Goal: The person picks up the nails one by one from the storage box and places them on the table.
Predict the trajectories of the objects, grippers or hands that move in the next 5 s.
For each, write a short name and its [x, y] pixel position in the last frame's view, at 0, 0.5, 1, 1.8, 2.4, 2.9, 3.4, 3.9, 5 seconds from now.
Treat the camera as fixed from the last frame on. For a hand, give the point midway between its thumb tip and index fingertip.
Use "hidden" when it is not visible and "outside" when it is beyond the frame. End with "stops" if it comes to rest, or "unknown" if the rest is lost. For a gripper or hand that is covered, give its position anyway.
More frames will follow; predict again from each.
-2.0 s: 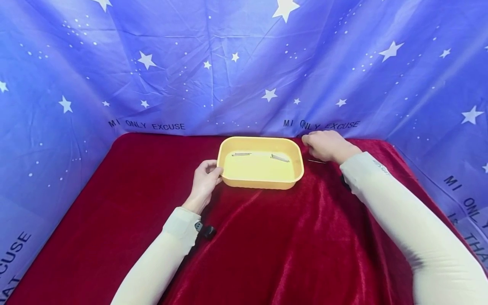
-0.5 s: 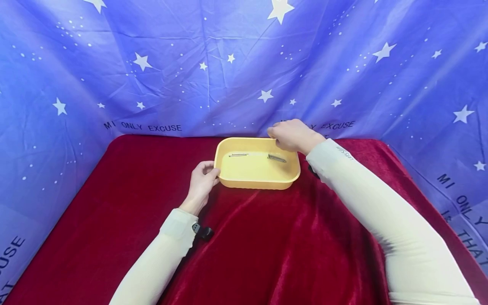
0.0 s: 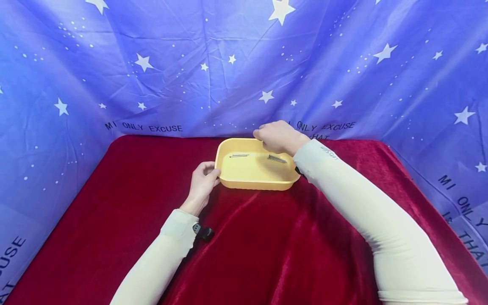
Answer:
right hand: [271, 141] [262, 143] [254, 145] [251, 150] [248, 151] [248, 154] stops

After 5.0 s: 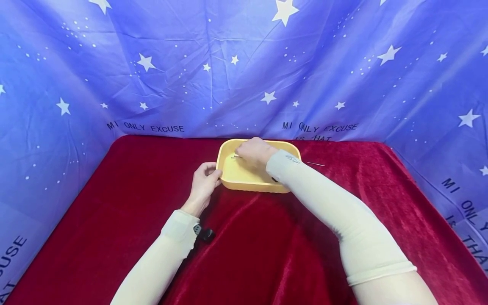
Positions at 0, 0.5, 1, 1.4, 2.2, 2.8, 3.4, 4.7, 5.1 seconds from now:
thin silver nail: [236, 155] [243, 151] [250, 147] [260, 143] [284, 143] [298, 144] [311, 146] [313, 166] [312, 168]
right hand: [249, 157] [254, 150] [263, 144] [275, 143] [299, 144] [316, 146] [329, 149] [329, 169] [329, 171]

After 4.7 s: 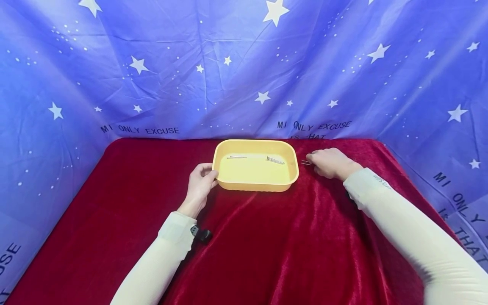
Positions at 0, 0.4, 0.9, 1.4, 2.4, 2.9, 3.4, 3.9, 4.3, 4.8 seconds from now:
right hand: [324, 167] [323, 169] [324, 168] [323, 167] [314, 153] [302, 147] [291, 143] [279, 143] [268, 143] [257, 145]

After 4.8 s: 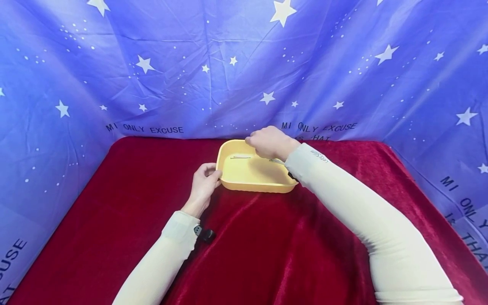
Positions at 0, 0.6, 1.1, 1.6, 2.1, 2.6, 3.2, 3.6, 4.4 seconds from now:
right hand: [261, 146] [252, 150] [247, 154] [244, 157] [241, 158] [242, 159] stops

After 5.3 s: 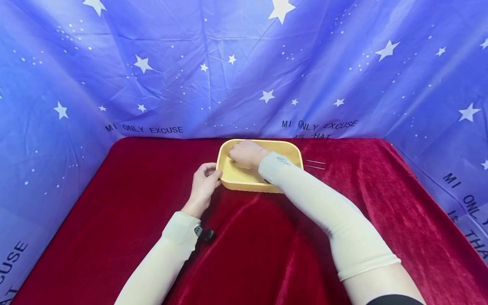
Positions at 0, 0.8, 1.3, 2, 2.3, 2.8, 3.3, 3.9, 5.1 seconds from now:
thin silver nail: hidden hidden [238, 152] [257, 147] [267, 147] [283, 146] [294, 148] [307, 152] [310, 171]
right hand: [241, 161] [240, 157] [247, 153] [267, 147] [278, 148] [295, 148] [306, 149] [320, 154] [322, 172]

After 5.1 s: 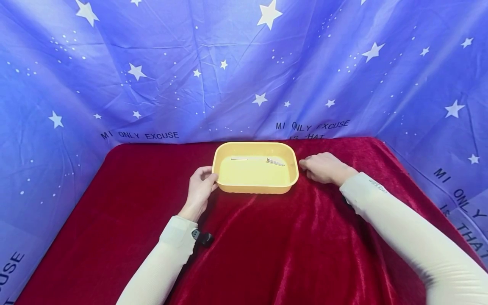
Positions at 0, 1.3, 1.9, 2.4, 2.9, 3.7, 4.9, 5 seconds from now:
right hand: [316, 171] [315, 171] [315, 164] [311, 154] [302, 148] [287, 143] [252, 148] [250, 149]

